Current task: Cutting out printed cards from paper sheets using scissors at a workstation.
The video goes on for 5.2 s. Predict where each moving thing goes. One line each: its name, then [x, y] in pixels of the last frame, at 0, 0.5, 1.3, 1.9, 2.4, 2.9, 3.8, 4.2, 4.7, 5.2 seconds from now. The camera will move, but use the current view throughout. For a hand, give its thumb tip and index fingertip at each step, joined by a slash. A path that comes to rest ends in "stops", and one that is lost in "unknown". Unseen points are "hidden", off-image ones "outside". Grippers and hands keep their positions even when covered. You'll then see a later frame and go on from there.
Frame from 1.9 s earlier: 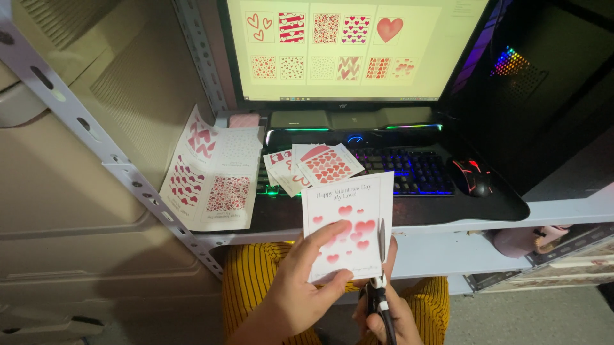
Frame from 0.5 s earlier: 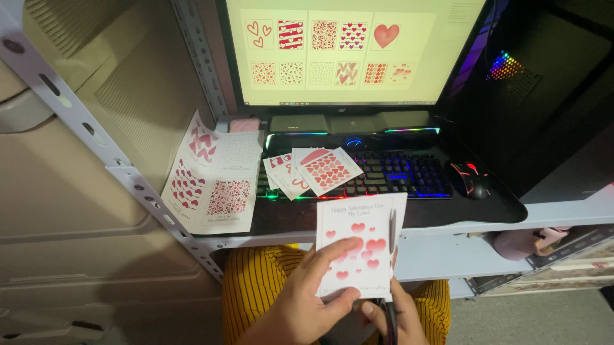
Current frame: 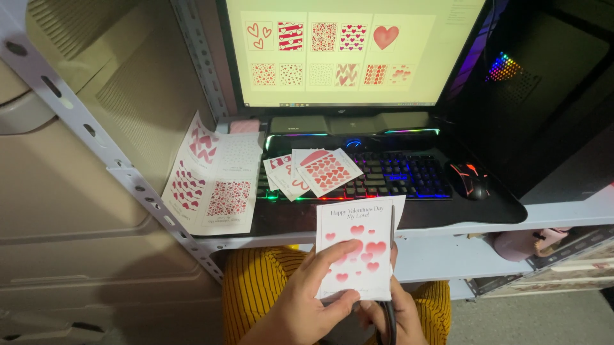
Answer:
white Valentine's card with pink hearts: [357, 250] [352, 255] [327, 250] [306, 221] [312, 226] [311, 226] [308, 225] [308, 226] [318, 232] [329, 236]
scissors with black and white handles: [391, 276] [394, 259] [441, 248] [368, 287] [366, 285] [365, 282] [363, 278] [363, 278] [369, 280] [375, 276]
left hand: [352, 293]/[353, 246] [341, 295]/[350, 249] [366, 288]/[373, 249] [341, 251]/[320, 207] [345, 249]/[334, 214] [347, 252]/[332, 214] [345, 251]/[332, 213] [346, 250]/[334, 216] [351, 256]/[339, 220] [358, 263]/[352, 228]
right hand: [362, 298]/[372, 256] [375, 291]/[374, 259] [377, 259]/[401, 237] [355, 330]/[373, 248] [359, 332]/[343, 278] [359, 324]/[345, 275] [357, 319]/[343, 281] [356, 318]/[342, 283] [364, 325]/[357, 266] [366, 313]/[392, 241]

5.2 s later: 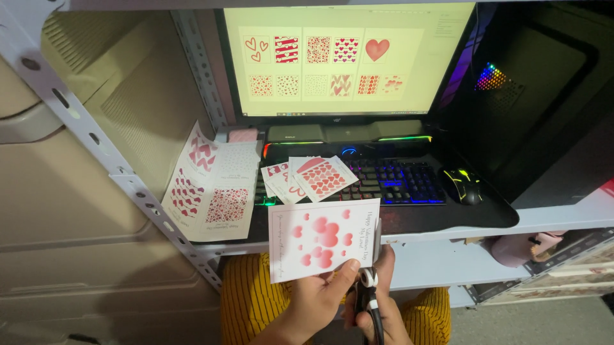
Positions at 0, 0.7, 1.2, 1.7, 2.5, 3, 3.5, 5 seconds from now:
white Valentine's card with pink hearts: [324, 239] [330, 244] [330, 244] [328, 244] [356, 240] [309, 215] [319, 215] [317, 214]
scissors with black and white handles: [369, 278] [375, 277] [374, 276] [375, 274] [432, 251] [358, 280] [354, 285] [352, 279]
left hand: [353, 265]/[347, 231] [358, 270]/[354, 236] [359, 270]/[356, 239] [357, 269]/[351, 236] [352, 328]/[359, 255] [334, 243]/[325, 216] [342, 243]/[336, 216] [341, 241]/[331, 210]
right hand: [360, 313]/[386, 244] [364, 311]/[388, 243] [361, 309]/[377, 248] [362, 309]/[359, 257] [372, 269]/[391, 245] [348, 327]/[338, 275] [347, 328]/[336, 280] [344, 314]/[331, 283]

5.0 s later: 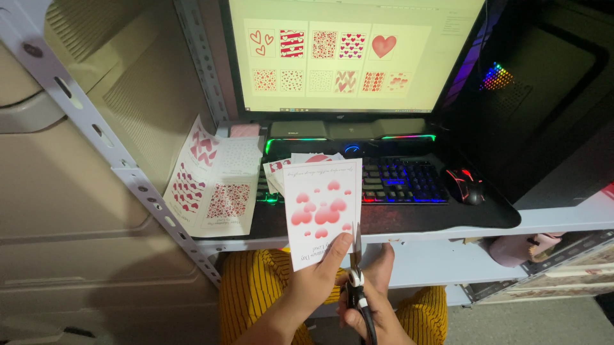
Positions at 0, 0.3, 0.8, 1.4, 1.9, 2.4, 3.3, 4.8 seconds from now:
white Valentine's card with pink hearts: [323, 212] [324, 211] [320, 213] [320, 213] [324, 209] [322, 211] [328, 221] [349, 247]
scissors with black and white handles: [356, 277] [356, 276] [356, 276] [356, 277] [359, 275] [359, 275] [361, 272] [377, 271]
left hand: [347, 240]/[338, 208] [347, 239]/[339, 207] [346, 238]/[337, 206] [346, 239]/[336, 207] [330, 240]/[305, 211] [322, 249]/[325, 221] [325, 257]/[329, 227] [337, 283]/[350, 253]
right hand: [348, 312]/[335, 281] [352, 311]/[335, 279] [353, 314]/[336, 279] [351, 312]/[337, 284] [351, 309]/[341, 286] [350, 309]/[341, 282] [343, 301]/[341, 284] [350, 294]/[365, 250]

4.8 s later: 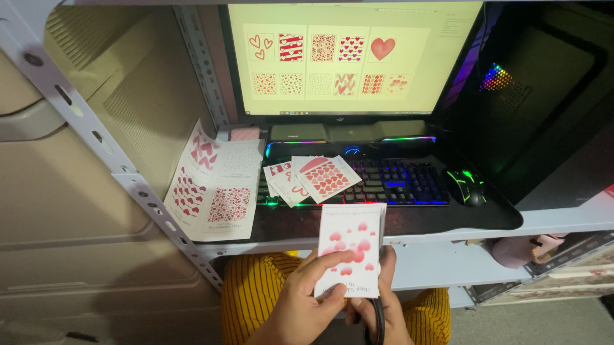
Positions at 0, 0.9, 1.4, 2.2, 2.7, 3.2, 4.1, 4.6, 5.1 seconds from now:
white Valentine's card with pink hearts: [350, 250] [347, 258] [345, 257] [327, 234] [327, 235] [320, 231] stops
scissors with black and white handles: [379, 273] [412, 245] [433, 234] [370, 288] [366, 288] [364, 294] stops
left hand: [339, 286]/[352, 256] [330, 292]/[341, 249] [327, 280]/[322, 226] [333, 264]/[325, 231] [336, 268]/[326, 235] [330, 263]/[318, 228] [330, 258]/[316, 225] stops
right hand: [351, 297]/[366, 252] [384, 272]/[382, 257] [381, 263]/[398, 237] [356, 323]/[377, 262] [351, 320]/[345, 290] [357, 330]/[346, 293] [360, 333]/[346, 300] [358, 331]/[347, 298] [355, 330]/[346, 300]

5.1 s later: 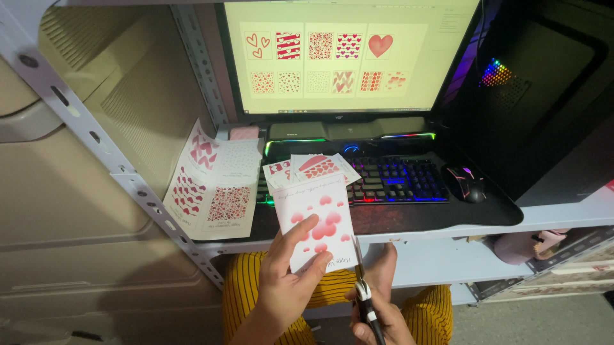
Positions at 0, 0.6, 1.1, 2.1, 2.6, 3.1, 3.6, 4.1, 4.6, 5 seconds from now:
white Valentine's card with pink hearts: [316, 224] [313, 223] [312, 223] [324, 231] [323, 232] [332, 239] [330, 237] [338, 242] stops
scissors with black and white handles: [363, 289] [361, 287] [364, 286] [364, 284] [365, 288] [369, 282] [368, 284] [374, 279] stops
left hand: [327, 255]/[314, 221] [326, 254]/[311, 221] [325, 255]/[310, 221] [334, 261]/[322, 228] [333, 263]/[320, 229] [340, 269]/[330, 235] [338, 268]/[327, 234] [344, 273]/[335, 237] stops
right hand: [355, 327]/[346, 297] [354, 325]/[345, 295] [359, 326]/[348, 294] [362, 325]/[347, 291] [365, 327]/[346, 289] [363, 320]/[352, 271] [356, 321]/[367, 252] [361, 311]/[389, 245] [360, 310]/[385, 247] [370, 316]/[390, 243]

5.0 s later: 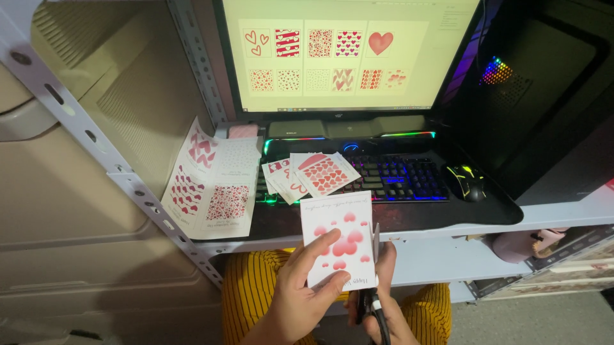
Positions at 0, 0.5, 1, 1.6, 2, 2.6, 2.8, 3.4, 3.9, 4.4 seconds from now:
left hand: [345, 274]/[335, 234] [346, 276]/[337, 240] [340, 281]/[333, 243] [346, 279]/[340, 241] [345, 280]/[339, 240] [343, 280]/[338, 243] [342, 280]/[337, 243] [343, 282]/[338, 243] [343, 283]/[340, 244] [345, 285]/[343, 245]
right hand: [370, 317]/[390, 243] [366, 311]/[388, 245] [360, 310]/[383, 246] [373, 307]/[388, 246] [373, 313]/[383, 248] [373, 312]/[380, 249] [370, 311]/[379, 250] [369, 315]/[388, 246] stops

